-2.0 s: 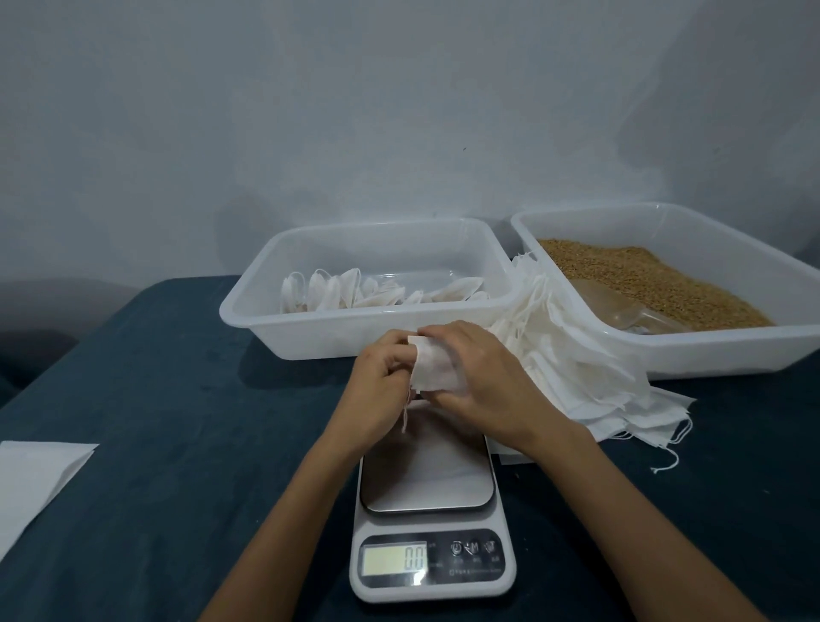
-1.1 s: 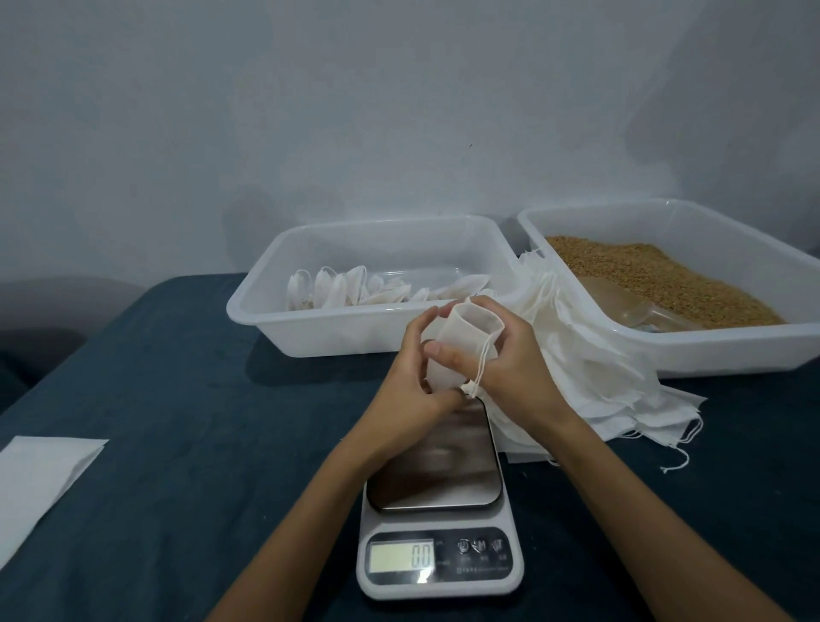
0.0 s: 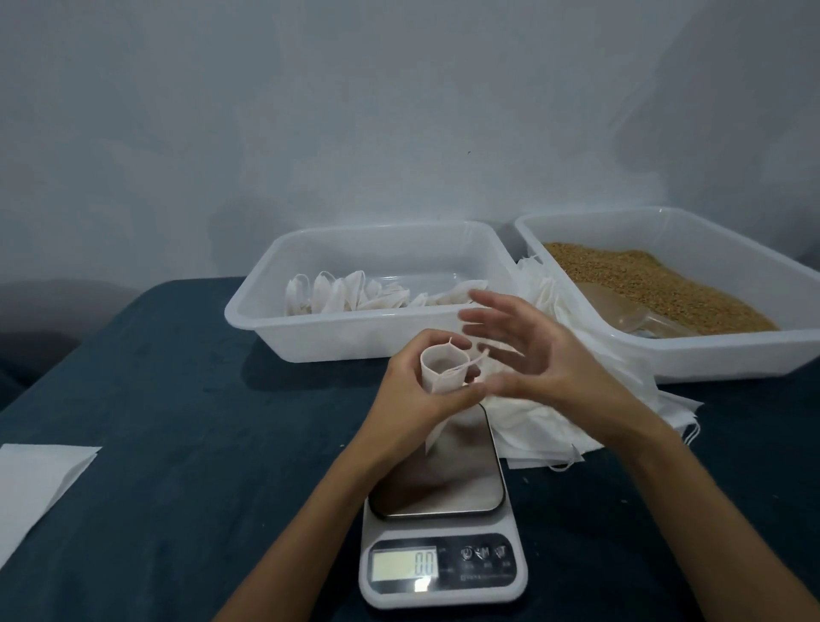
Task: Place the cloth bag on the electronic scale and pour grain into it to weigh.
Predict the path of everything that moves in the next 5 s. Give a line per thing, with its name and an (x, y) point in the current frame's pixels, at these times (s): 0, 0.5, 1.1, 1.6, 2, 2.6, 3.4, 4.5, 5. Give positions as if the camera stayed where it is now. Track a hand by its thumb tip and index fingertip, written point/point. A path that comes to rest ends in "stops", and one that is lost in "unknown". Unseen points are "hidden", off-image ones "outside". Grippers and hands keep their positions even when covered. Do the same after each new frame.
white cloth drawstring bag: (442, 382) (434, 385) (432, 386) (430, 385) (430, 384) (425, 383) (426, 381) (428, 383) (435, 383)
clear plastic scoop: (625, 314) (623, 308) (712, 295) (667, 297) (628, 306) (632, 292) (635, 295) (501, 301) (492, 315)
left hand: (484, 388)/(468, 352) (476, 379)/(459, 348) (472, 377)/(456, 344) (472, 378)/(455, 343) (476, 378)/(456, 341) (467, 373)/(453, 339) (466, 371)/(452, 339) (469, 372)/(451, 345) (475, 377)/(457, 345)
right hand: (474, 387)/(467, 301) (644, 326)/(660, 299) (740, 304)/(749, 293) (702, 311)/(698, 296) (665, 322)/(672, 310) (682, 298)/(681, 292) (699, 284)/(693, 276) (560, 282)/(541, 275) (558, 292)/(532, 270)

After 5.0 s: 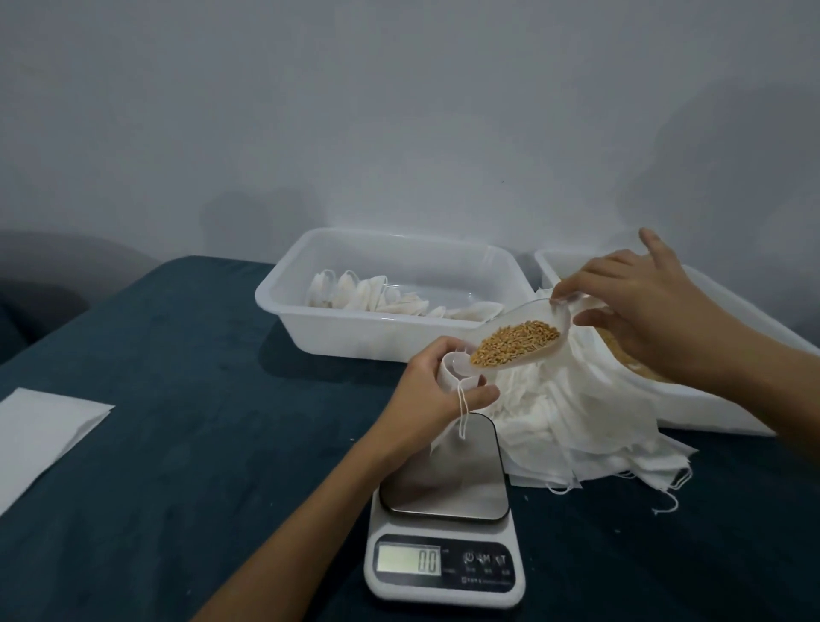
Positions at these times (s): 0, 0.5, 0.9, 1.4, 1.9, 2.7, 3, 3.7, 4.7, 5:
clear plastic scoop: (519, 336) (506, 341) (506, 343) (506, 344) (506, 343) (506, 342) (506, 342) (504, 341) (507, 345) (560, 308)
left hand: (495, 392)/(480, 359) (494, 390)/(479, 355) (492, 391)/(478, 353) (496, 393)/(482, 354) (496, 390)/(481, 346) (497, 390)/(480, 342) (496, 391)/(479, 343) (494, 391)/(479, 342) (482, 390)/(475, 346) (458, 356)/(477, 364)
right hand: (582, 324)/(560, 300) (578, 320)/(556, 298) (577, 321)/(555, 299) (575, 322)/(554, 300) (577, 321)/(556, 298) (574, 319)/(554, 298) (575, 319)/(554, 297) (571, 318)/(552, 296) (579, 326)/(557, 310) (613, 316)/(606, 307)

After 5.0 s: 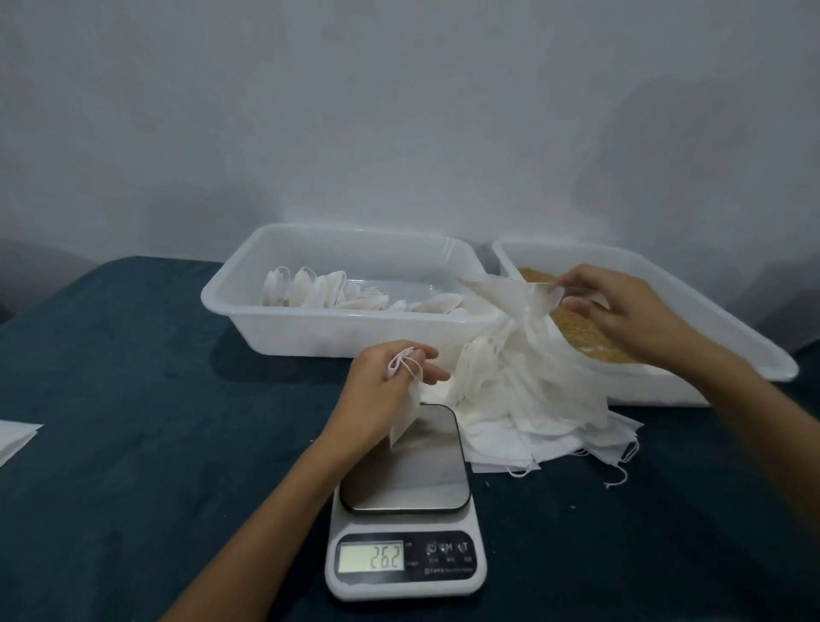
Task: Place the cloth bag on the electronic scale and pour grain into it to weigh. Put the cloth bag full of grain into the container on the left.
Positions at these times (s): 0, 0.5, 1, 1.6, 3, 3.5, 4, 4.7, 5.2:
white cloth drawstring bag: (405, 395) (383, 366) (386, 367) (394, 362) (415, 365) (411, 352) (357, 262) (368, 293) (368, 293)
clear plastic scoop: (512, 296) (581, 326) (577, 327) (580, 334) stops
white cloth drawstring bag: hidden hidden hidden hidden hidden hidden hidden (447, 376) (437, 348)
left hand: (415, 349)/(434, 356) (387, 337)/(410, 351) (390, 336)/(414, 347) (397, 358)/(371, 283) (420, 363)/(408, 370) (422, 349)/(415, 365) (359, 255)/(358, 269) (451, 377)/(440, 384) (419, 329)/(426, 333)
right hand: (562, 302)/(555, 293) (607, 336)/(617, 344) (587, 308)/(596, 300) (391, 364)/(395, 328) (478, 333)/(494, 322) (518, 298)/(497, 298) (548, 293)/(525, 303) (543, 292)/(521, 305) (519, 294)/(496, 312)

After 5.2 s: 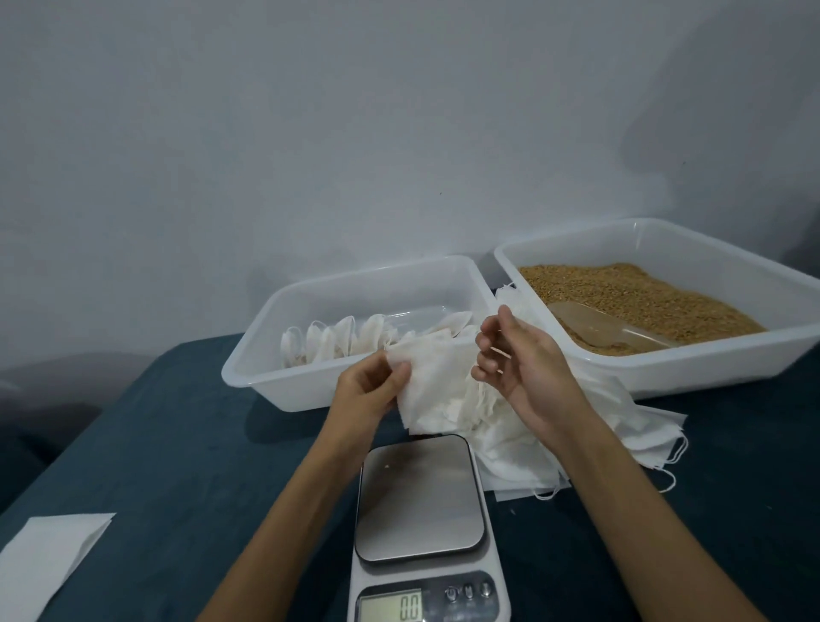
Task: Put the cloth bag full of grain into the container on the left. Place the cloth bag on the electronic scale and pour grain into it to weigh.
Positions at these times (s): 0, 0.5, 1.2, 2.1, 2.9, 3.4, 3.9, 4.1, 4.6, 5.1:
clear plastic scoop: (597, 326) (597, 326) (597, 326) (597, 326) (597, 326) (597, 326) (597, 326) (597, 326) (622, 292) (608, 291)
white cloth drawstring bag: (433, 378) (423, 405) (413, 399) (412, 386) (421, 404) (402, 396) (403, 416) (412, 428) (404, 427) (402, 424)
left hand: (409, 365)/(421, 366) (407, 384)/(420, 381) (418, 402)/(400, 408) (418, 411)/(399, 359) (438, 423)/(425, 378) (436, 404)/(421, 371) (443, 406)/(436, 369) (453, 413)/(445, 385) (447, 411)/(437, 386) (447, 412)/(435, 385)
right hand: (498, 308)/(478, 332) (427, 371)/(420, 374) (434, 351)/(411, 381) (421, 367)/(422, 387) (449, 346)/(442, 404) (529, 305)/(454, 342) (564, 278)/(528, 307) (602, 284)/(615, 272) (640, 290)/(655, 298) (647, 286)/(642, 281)

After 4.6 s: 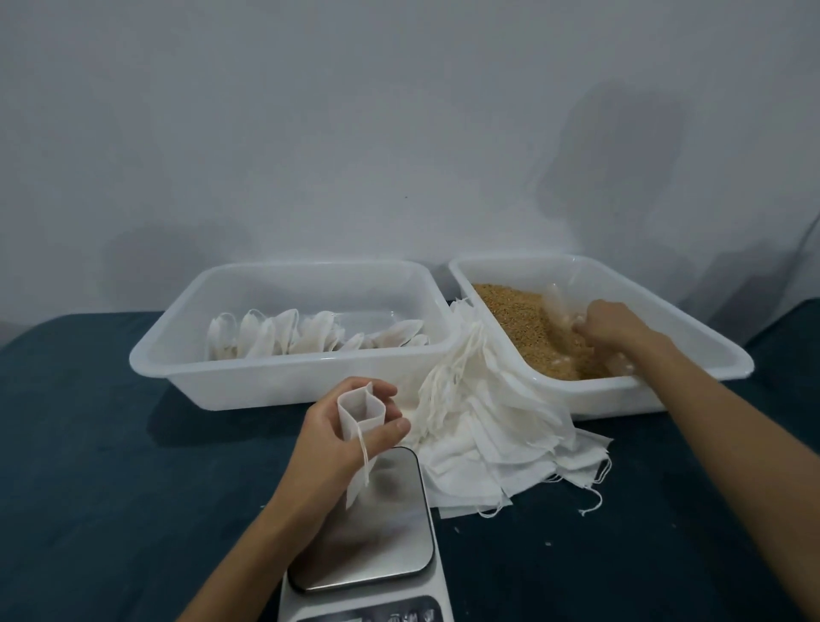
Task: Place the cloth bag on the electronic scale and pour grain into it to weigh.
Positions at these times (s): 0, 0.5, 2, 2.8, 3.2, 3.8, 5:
clear plastic scoop: (564, 321) (550, 316) (567, 321) (417, 403) (393, 415) (376, 423) (366, 435)
white cloth drawstring bag: (360, 439) (359, 435) (357, 436) (365, 447) (373, 448) stops
left hand: (409, 424)/(399, 397) (410, 425)/(397, 395) (409, 429)/(396, 395) (412, 440)/(398, 417) (417, 434)/(406, 424) (420, 444)/(410, 422) (416, 441)/(408, 408)
right hand: (578, 320)/(589, 330) (583, 318)/(579, 313) (603, 335)/(604, 333) (516, 359)/(489, 351) (516, 349)/(482, 339) (511, 346)/(477, 330) (511, 348)/(474, 333)

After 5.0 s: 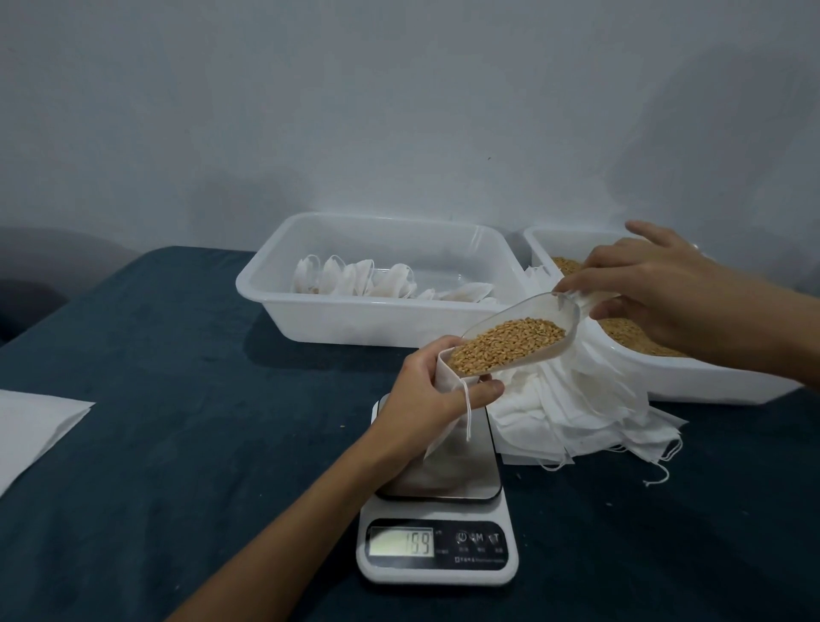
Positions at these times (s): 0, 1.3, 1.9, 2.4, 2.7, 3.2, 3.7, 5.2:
clear plastic scoop: (514, 337) (514, 336) (513, 335) (513, 336) (512, 337) (513, 336) (514, 338) (631, 323)
left hand: (495, 386)/(488, 356) (495, 390)/(481, 350) (497, 391)/(482, 351) (497, 392)/(480, 349) (497, 390)/(481, 348) (499, 390)/(484, 345) (498, 390)/(485, 345) (487, 376)/(479, 332)
right hand: (600, 311)/(564, 292) (599, 310)/(563, 289) (599, 308)/(560, 288) (600, 309)/(560, 290) (599, 309)/(561, 292) (599, 309)/(561, 290) (600, 314)/(565, 296) (681, 324)/(690, 329)

